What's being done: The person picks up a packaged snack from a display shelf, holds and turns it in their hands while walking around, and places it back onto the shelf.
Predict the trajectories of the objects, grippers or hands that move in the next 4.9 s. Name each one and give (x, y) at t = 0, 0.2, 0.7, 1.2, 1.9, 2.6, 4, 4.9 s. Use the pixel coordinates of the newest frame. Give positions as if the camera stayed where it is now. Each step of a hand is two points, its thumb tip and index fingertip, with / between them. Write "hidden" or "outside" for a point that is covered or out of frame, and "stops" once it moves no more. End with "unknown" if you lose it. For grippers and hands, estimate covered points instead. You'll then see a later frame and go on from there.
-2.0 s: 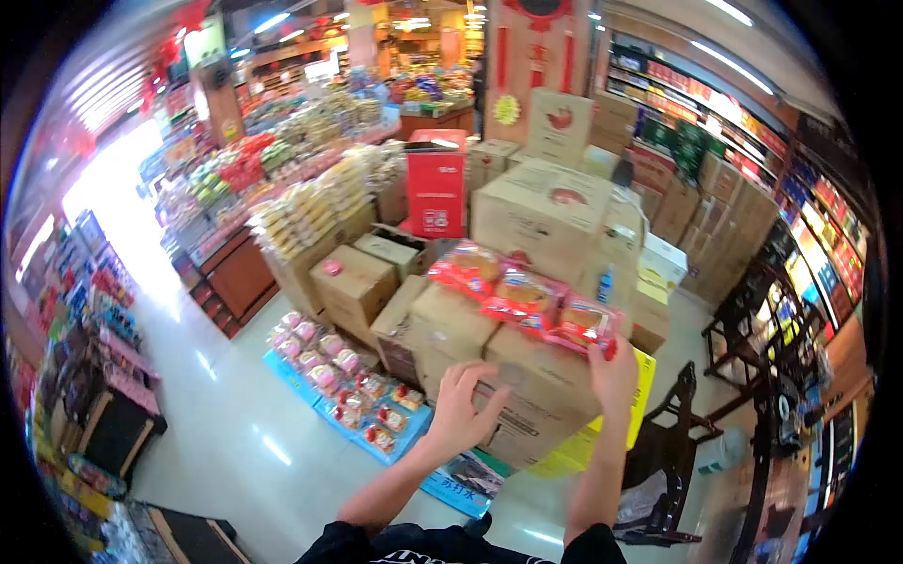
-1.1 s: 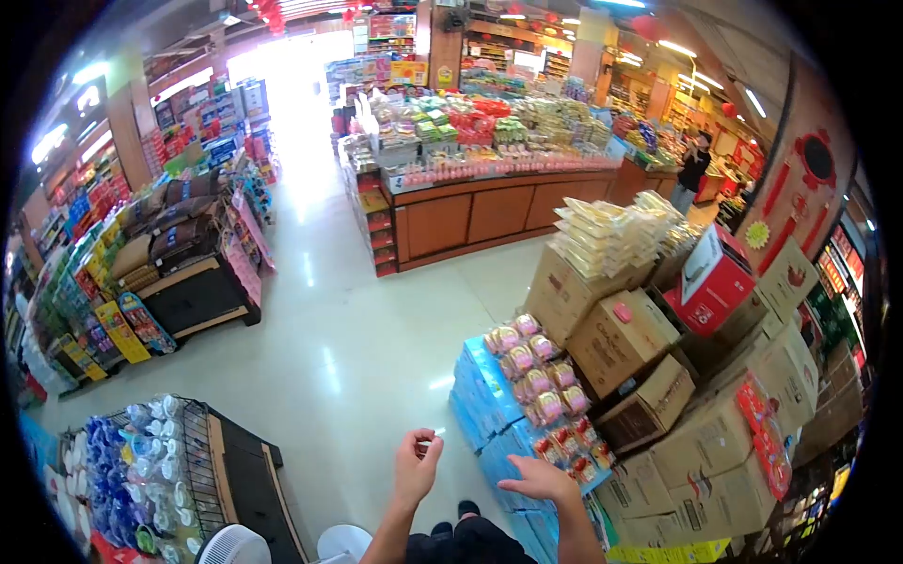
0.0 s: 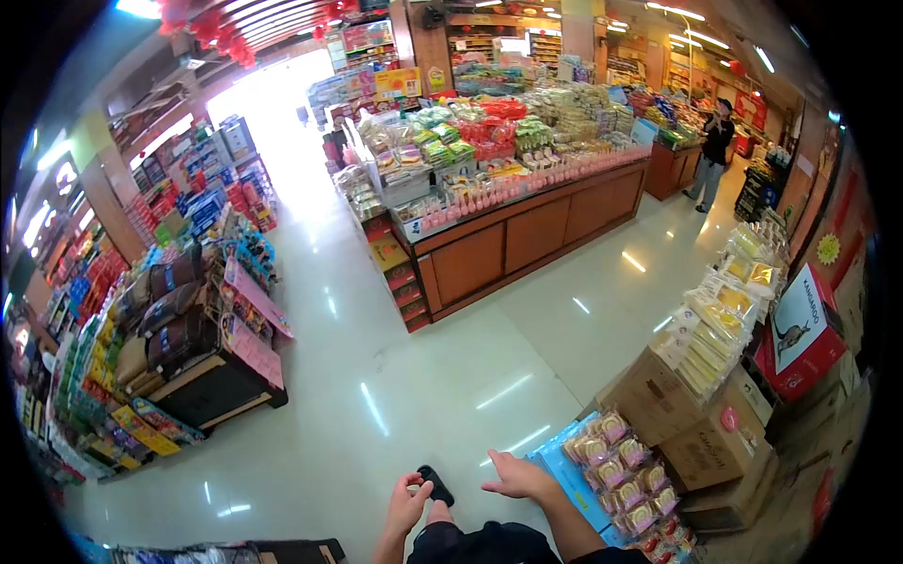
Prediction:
red packaged bread bun: hidden hidden hidden hidden hidden hidden (496, 109) (454, 175)
left hand: (428, 484)/(418, 476) (405, 424)/(399, 420) (399, 321)/(400, 323) (440, 264)/(440, 270) (475, 205)/(475, 208) (479, 147)/(479, 149) (497, 111)/(494, 114) (458, 172)/(451, 181)
right hand: (484, 488)/(493, 453) (467, 447)/(480, 418) (441, 366)/(456, 349) (466, 286)/(478, 277) (513, 216)/(527, 210) (504, 163)/(517, 158) (503, 112)/(503, 115) (466, 174)/(471, 172)

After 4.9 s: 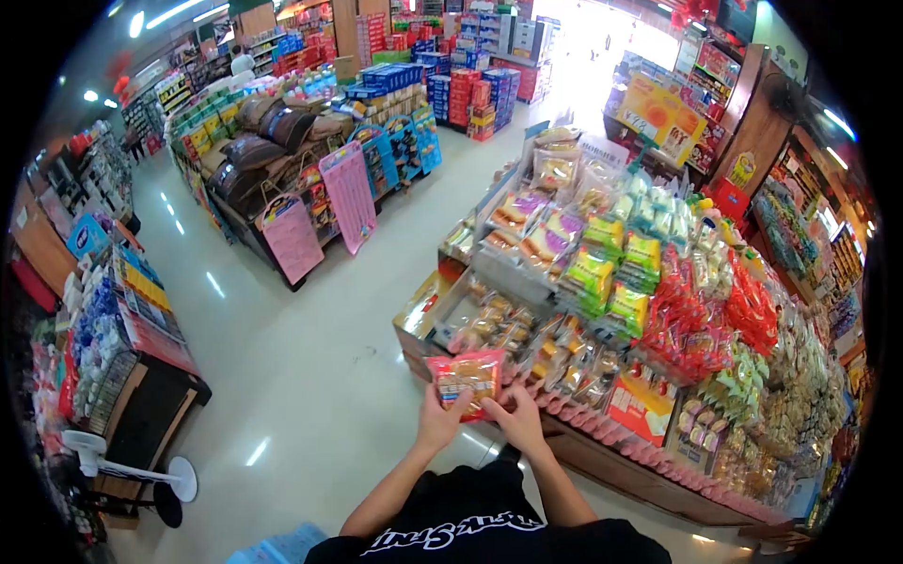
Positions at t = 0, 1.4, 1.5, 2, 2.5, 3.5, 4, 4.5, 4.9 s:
red packaged bread bun: (467, 382) (157, 445) (144, 457) (127, 518) (113, 539) hidden hidden hidden hidden
left hand: (468, 391)/(454, 384) (152, 449)/(158, 457) (141, 462)/(146, 468) (123, 521)/(131, 528) (105, 536)/(116, 547) unknown
right hand: (487, 403)/(502, 407) (151, 444)/(153, 434) (139, 456)/(139, 447) (120, 515)/(120, 510) (104, 531)/(107, 532) unknown

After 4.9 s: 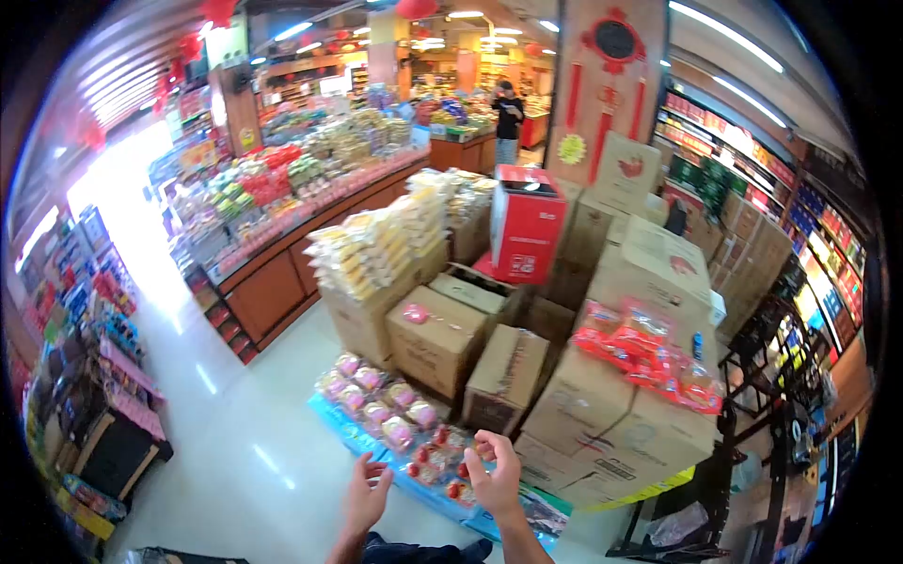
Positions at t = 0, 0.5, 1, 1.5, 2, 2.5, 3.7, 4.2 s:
left hand: (390, 473)/(370, 453) (248, 455)/(240, 438) (215, 435)/(214, 427) (194, 359)/(196, 358) (207, 328)/(212, 332) (203, 284)/(208, 287) (262, 224)/(263, 228) (266, 201)/(267, 204)
right hand: (468, 453)/(480, 435) (260, 451)/(270, 429) (212, 409)/(220, 388) (209, 349)/(218, 331) (220, 316)/(230, 311) (221, 291)/(233, 289) (278, 218)/(284, 218) (276, 192)/(282, 190)

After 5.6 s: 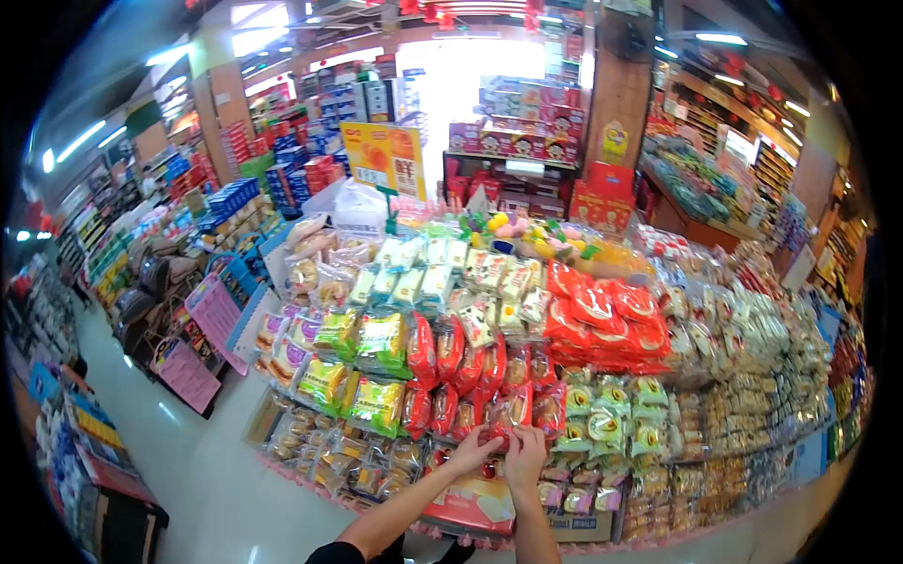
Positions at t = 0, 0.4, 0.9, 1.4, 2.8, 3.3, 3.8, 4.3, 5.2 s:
red packaged bread bun: (509, 413) (417, 471) (267, 539) (193, 559) (102, 548) hidden hidden hidden hidden
left hand: (502, 438)/(495, 427) (408, 484)/(421, 475) (251, 536)/(265, 533) outside/(181, 559) unknown
right hand: (514, 435)/(516, 431) (446, 503)/(450, 499) (253, 555)/(261, 527) outside/(193, 548) (97, 548)/(95, 539) unknown

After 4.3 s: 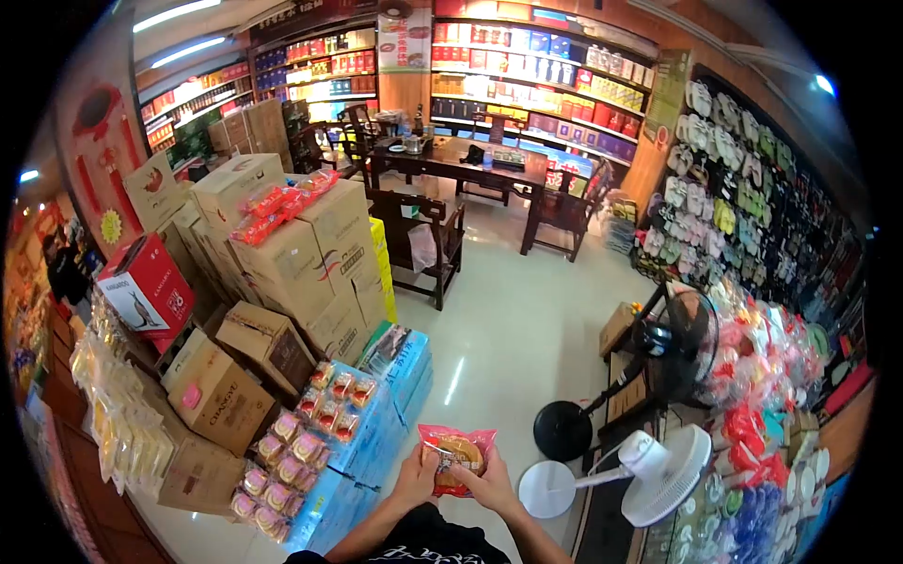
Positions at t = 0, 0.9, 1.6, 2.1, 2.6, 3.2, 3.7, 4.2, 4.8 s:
red packaged bread bun: (456, 457) (377, 253) (300, 176) (301, 177) (302, 179) (302, 179) (302, 179) (302, 179) hidden
left hand: (436, 452)/(436, 443) (379, 256)/(360, 257) (321, 167)/(294, 176) (344, 226)/(316, 231) (341, 442)/(325, 449) outside outside outside unknown
right hand: (455, 468)/(468, 444) (383, 247)/(385, 231) (320, 165)/(313, 155) (320, 169)/(317, 155) (307, 314)/(300, 301) (274, 528)/(254, 519) outside outside unknown

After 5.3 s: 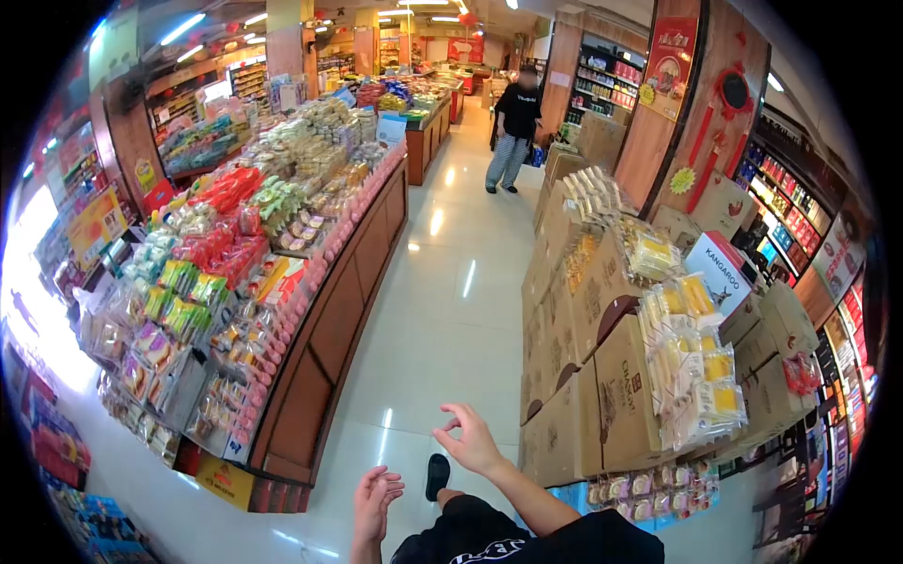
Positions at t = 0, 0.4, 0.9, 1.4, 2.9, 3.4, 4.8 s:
left hand: (382, 482)/(384, 468) (388, 372)/(390, 365) (397, 310)/(399, 308) (365, 256)/(369, 255) (280, 264)/(279, 268) (250, 328)/(249, 330) (241, 427)/(239, 438)
right hand: (436, 433)/(443, 410) (446, 336)/(454, 318) (463, 291)/(473, 279) (425, 248)/(435, 238) (287, 245)/(282, 238) (261, 300)/(255, 289) (218, 422)/(226, 419)

